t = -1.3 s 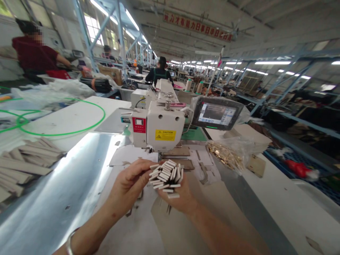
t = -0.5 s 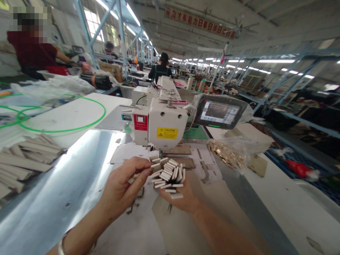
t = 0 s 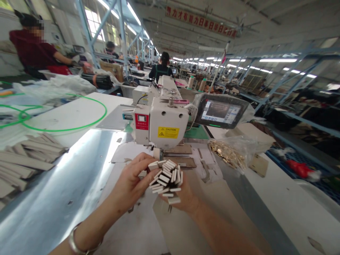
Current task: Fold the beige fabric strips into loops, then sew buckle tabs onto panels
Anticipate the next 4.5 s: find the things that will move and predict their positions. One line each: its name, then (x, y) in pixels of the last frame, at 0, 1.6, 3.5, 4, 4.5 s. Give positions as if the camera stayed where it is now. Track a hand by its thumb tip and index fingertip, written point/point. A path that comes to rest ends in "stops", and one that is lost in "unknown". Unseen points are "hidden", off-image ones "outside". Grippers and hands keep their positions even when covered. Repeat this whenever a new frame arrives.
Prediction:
bundle of beige fabric strips: (167, 179) (169, 169) hidden (161, 174) (165, 176)
smaller bundle of beige fabric strips: hidden (135, 190) hidden (125, 167) (132, 173)
left hand: (157, 169)/(161, 170) (152, 180)/(162, 177) unknown
right hand: (157, 191)/(159, 171) (157, 181)/(159, 162) unknown

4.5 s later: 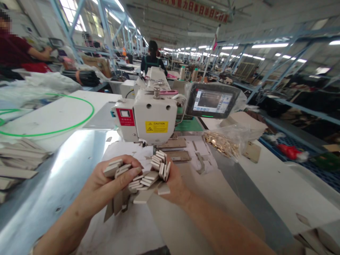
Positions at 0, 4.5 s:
bundle of beige fabric strips: (157, 172) (144, 184)
right hand: (144, 188)/(152, 165) (143, 191)/(143, 179)

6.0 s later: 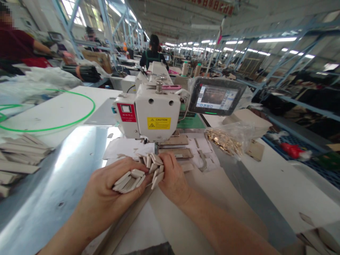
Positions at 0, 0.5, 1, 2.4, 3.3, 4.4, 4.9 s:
bundle of beige fabric strips: (154, 169) (148, 169) (148, 161) (151, 163) (150, 163) (172, 145) (182, 142)
smaller bundle of beige fabric strips: (129, 181) hidden hidden (132, 163) (133, 162) hidden (80, 164)
right hand: (161, 171)/(155, 160) (164, 170)/(156, 158) (164, 164)/(157, 156) (161, 159)/(157, 155) (160, 160)/(156, 156) (176, 158)/(170, 149) (165, 161)/(167, 156)

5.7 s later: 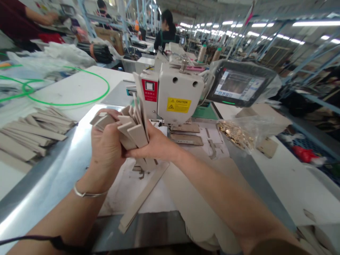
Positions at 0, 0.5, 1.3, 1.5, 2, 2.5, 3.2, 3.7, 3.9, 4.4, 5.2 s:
bundle of beige fabric strips: (135, 129) (163, 130) (207, 139) (206, 138) (206, 139) (205, 141) (186, 137) (174, 135) (166, 136) (167, 139) (167, 139)
long beige fabric strip: (144, 195) (144, 195) (148, 174) (150, 171) (153, 163) (145, 152) (152, 127) (152, 135) hidden hidden hidden
left hand: (127, 122)/(116, 119) (120, 112)/(131, 117) (141, 173)/(134, 174) (145, 178)/(145, 175) (147, 169)/(142, 171) (147, 156)/(147, 157) (159, 145)/(162, 133) (164, 156)/(164, 138) (168, 160)/(165, 137) (175, 163)/(167, 134) (170, 164)/(166, 140)
right hand: (124, 157)/(127, 120) (148, 148)/(152, 133) (194, 155)/(191, 142) (194, 154)/(191, 144) (195, 154)/(191, 146) (196, 155)/(191, 145) (163, 151)/(167, 134) (158, 144)/(164, 133) (154, 151)/(163, 133) (152, 156)/(160, 137) (153, 156)/(160, 137)

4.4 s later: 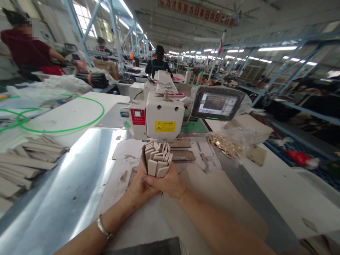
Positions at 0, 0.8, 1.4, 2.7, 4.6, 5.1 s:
smaller bundle of beige fabric strips: hidden hidden hidden (133, 159) (49, 157) hidden
left hand: (166, 183)/(157, 154) (162, 184)/(157, 159) (156, 182)/(159, 163) (149, 174)/(151, 173) (78, 164)/(76, 164) unknown
right hand: (142, 179)/(150, 157) (143, 178)/(150, 158) (143, 177)/(148, 159) (151, 169)/(153, 161) (150, 167)/(146, 171) (147, 169)/(144, 166)

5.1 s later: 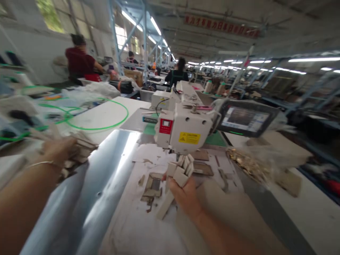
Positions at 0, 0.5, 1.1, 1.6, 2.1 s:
bundle of beige fabric strips: (180, 174) (175, 176) (170, 176) (165, 178) (163, 179)
right hand: (170, 178)/(166, 174) (167, 181)/(166, 174) (165, 185)/(168, 177) (158, 190)/(155, 186) unknown

